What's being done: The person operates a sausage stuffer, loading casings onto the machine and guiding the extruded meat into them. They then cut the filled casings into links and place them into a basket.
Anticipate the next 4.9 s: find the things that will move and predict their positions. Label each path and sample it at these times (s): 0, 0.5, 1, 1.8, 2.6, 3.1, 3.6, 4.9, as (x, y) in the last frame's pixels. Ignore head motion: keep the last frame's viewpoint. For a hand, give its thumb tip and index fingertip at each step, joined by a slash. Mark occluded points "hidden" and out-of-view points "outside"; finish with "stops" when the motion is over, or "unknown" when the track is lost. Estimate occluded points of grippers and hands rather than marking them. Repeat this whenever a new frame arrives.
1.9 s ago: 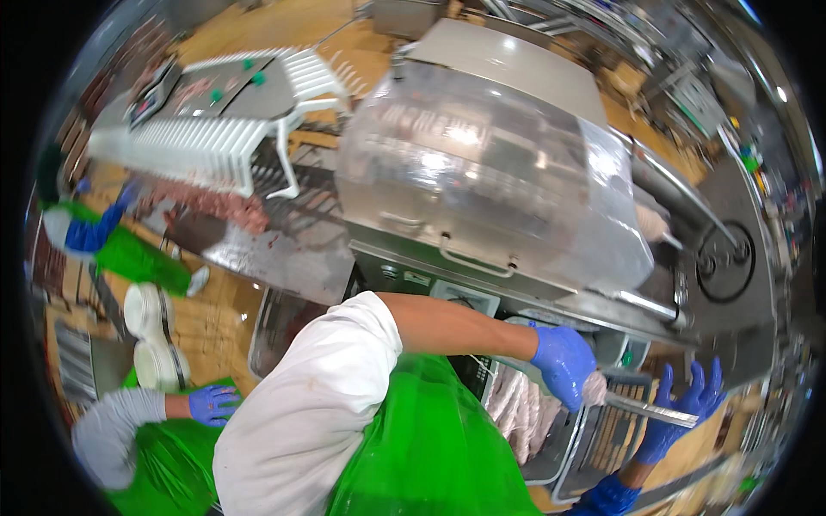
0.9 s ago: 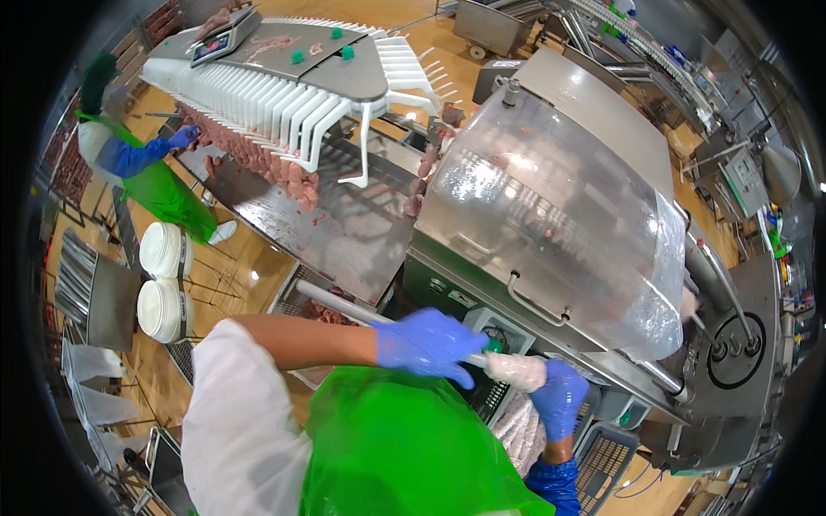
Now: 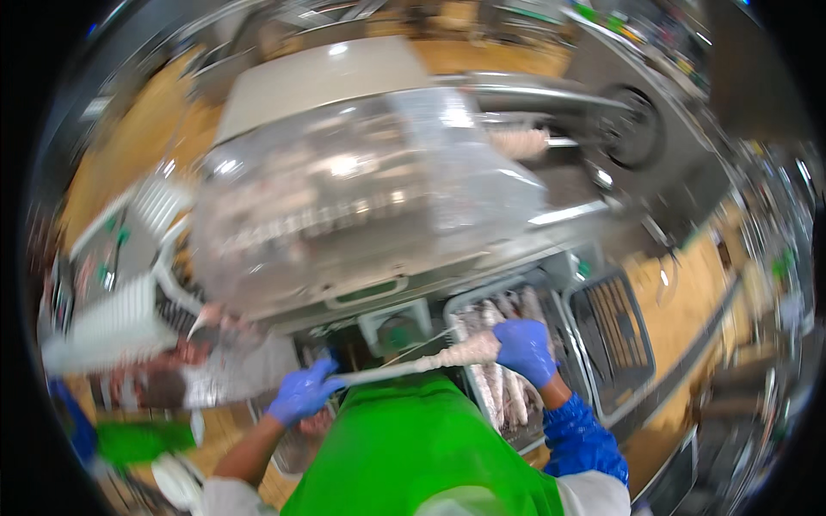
bare steel casing rod: (413, 368) (413, 360) (420, 352) (431, 337) (456, 332) (408, 298) (357, 191) (363, 130)
short bunch of pale pink casing: (470, 351) (456, 351) (437, 349) (459, 337) (429, 339) (481, 294) (401, 170) (500, 105)
left hand: (340, 383)/(332, 368) (368, 371)/(363, 355) (409, 355)/(410, 342) (387, 356)/(398, 337) (398, 356)/(395, 324) (436, 329)/(417, 289) (268, 236)/(251, 217) (263, 178)/(250, 167)
right hand: (479, 350)/(487, 347) (467, 344)/(474, 338) (451, 348)/(453, 344) (475, 331)/(476, 323) (525, 306)/(540, 308) (517, 283)/(528, 283) (470, 161)/(467, 152) (534, 111)/(531, 95)

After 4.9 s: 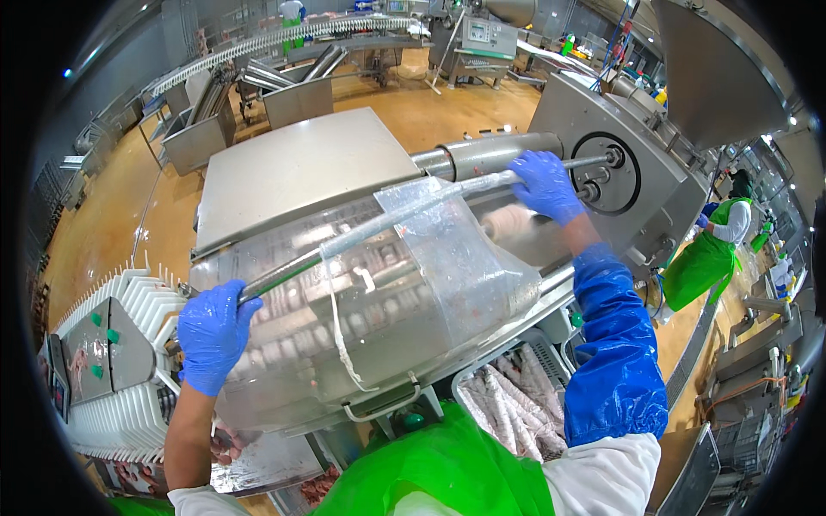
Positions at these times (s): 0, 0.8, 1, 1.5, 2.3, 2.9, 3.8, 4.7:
bare steel casing rod: (351, 240) (167, 383) (181, 383) (613, 267) hidden hidden hidden hidden
short bunch of pale pink casing: (483, 184) (489, 212) (492, 221) (593, 213) (536, 171) (554, 177) (560, 181) hidden
left hand: (255, 304)/(237, 292) (154, 415)/(132, 411) (118, 438)/(99, 432) (303, 216)/(304, 158) (507, 182)/(486, 177) (433, 210)/(416, 228) (290, 306)/(287, 325) (235, 297)/(219, 272)
right hand: (517, 186)/(513, 170) (497, 193)/(497, 168) (468, 252)/(476, 189) (569, 349)/(569, 347) (574, 191)/(581, 177) (489, 239)/(483, 232) (508, 232)/(505, 215) (503, 450)/(513, 441)

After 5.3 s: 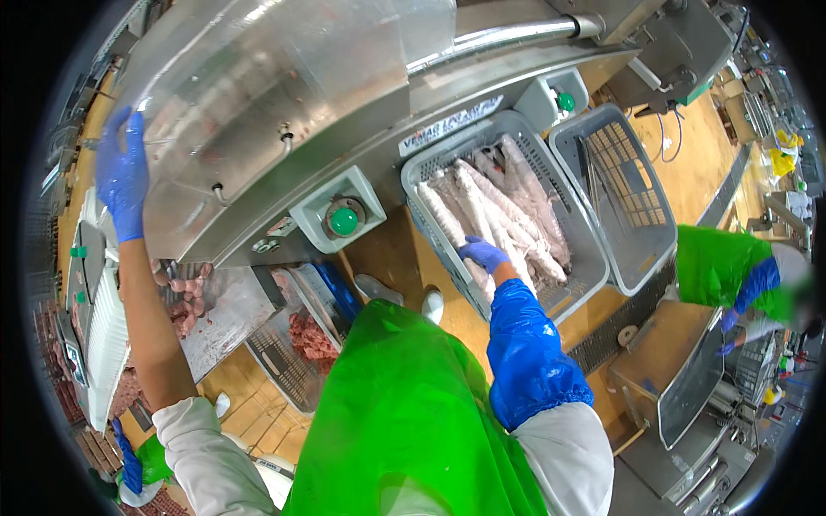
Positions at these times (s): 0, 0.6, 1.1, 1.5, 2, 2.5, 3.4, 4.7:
rod loaded with long white casing: (458, 239) (586, 222) (642, 223) (575, 225) (543, 207) (587, 252) (679, 318) (626, 294)
left hand: (134, 117)/(126, 110) (440, 144)/(475, 112) (502, 214)/(506, 189) (447, 195)/(448, 171) (425, 183)/(429, 162) (438, 232)/(429, 203) (545, 209)/(557, 189) (442, 205)/(447, 176)
right hand: (459, 256)/(467, 242) (607, 256)/(608, 218) (754, 313)/(796, 268) (646, 248)/(655, 224) (630, 212)/(642, 222) (674, 229)/(678, 251) (702, 331)/(697, 346) (682, 245)/(686, 271)

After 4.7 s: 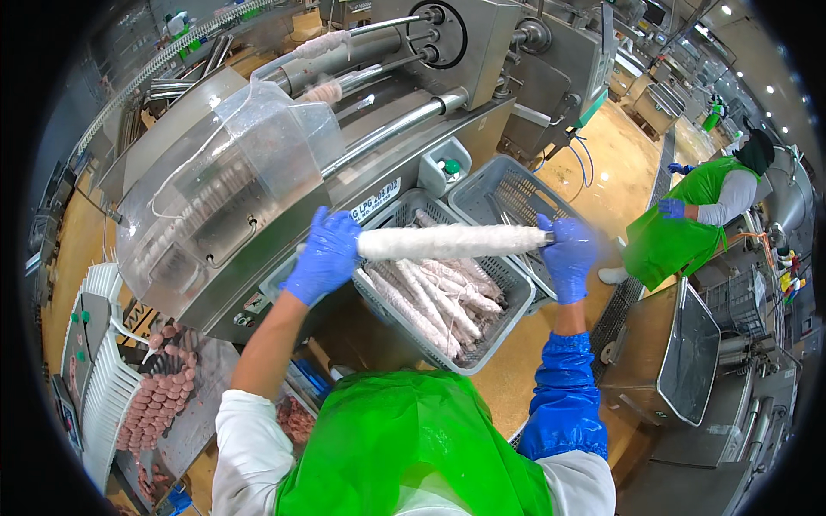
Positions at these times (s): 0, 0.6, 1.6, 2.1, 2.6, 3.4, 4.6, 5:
rod loaded with long white casing: (445, 241) (456, 252) (403, 200) (413, 239) (394, 255) stops
left hand: (357, 255)/(354, 234) (338, 288)/(321, 279) (363, 267)/(349, 251) (354, 284)/(351, 255) (303, 301)/(296, 303) (303, 300)/(298, 301) (308, 299)/(308, 295) (309, 294)/(308, 292)
right hand: (546, 220)/(561, 237) (583, 205)/(586, 228) (433, 201)/(413, 185) (431, 234)/(421, 227) (424, 182)/(427, 171) (343, 122)/(337, 114) (392, 133)/(393, 127) (402, 127)/(403, 120)

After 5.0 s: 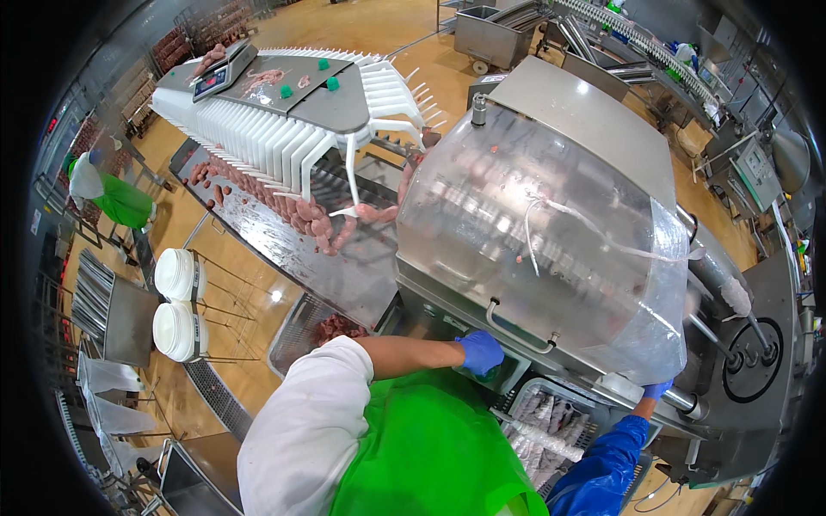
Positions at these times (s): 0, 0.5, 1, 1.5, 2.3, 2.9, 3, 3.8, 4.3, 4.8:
left hand: (483, 368)/(484, 364) (482, 369)/(485, 364) (473, 371)/(470, 363) (473, 372)/(471, 361) (476, 348)/(484, 347) (475, 366)/(473, 356) (473, 365)/(472, 355) (473, 371)/(467, 362) stops
right hand: (663, 362)/(670, 357) (662, 359)/(669, 352) (644, 351)/(650, 344) (660, 357)/(659, 351) (658, 351)/(659, 347) (659, 355)/(660, 349) (662, 354)/(665, 347) (618, 425)/(634, 440) stops

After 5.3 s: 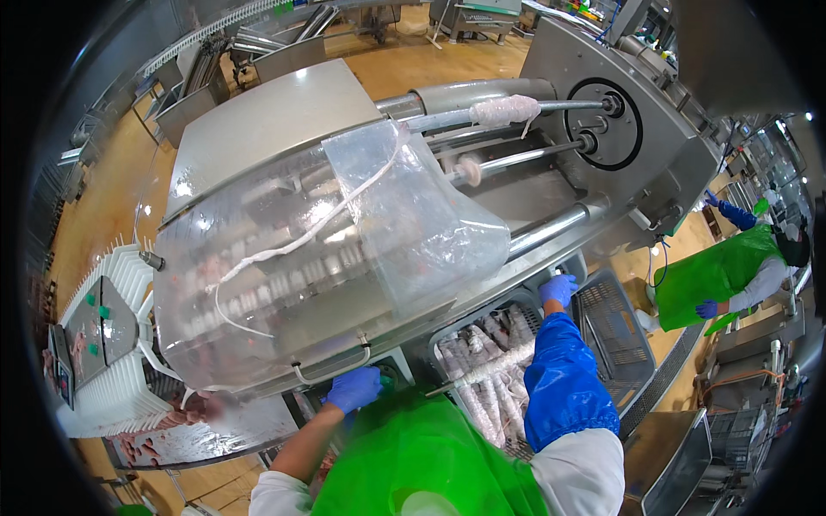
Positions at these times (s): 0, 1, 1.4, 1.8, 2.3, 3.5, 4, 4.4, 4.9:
left hand: (380, 386)/(374, 383) (380, 386)/(374, 384) (379, 386)/(373, 385) (380, 386)/(375, 383) (377, 384)/(374, 381) (387, 388)/(381, 386) (291, 403)/(286, 402) (225, 357)/(231, 353) (235, 435)/(240, 435)
right hand: (549, 287)/(577, 279) (553, 285)/(578, 278) (552, 286)/(578, 278) (548, 288)/(568, 279) (538, 284)/(556, 276) (548, 286)/(559, 283) (509, 331)/(518, 329) (304, 428)/(309, 422) (295, 424)/(296, 415)

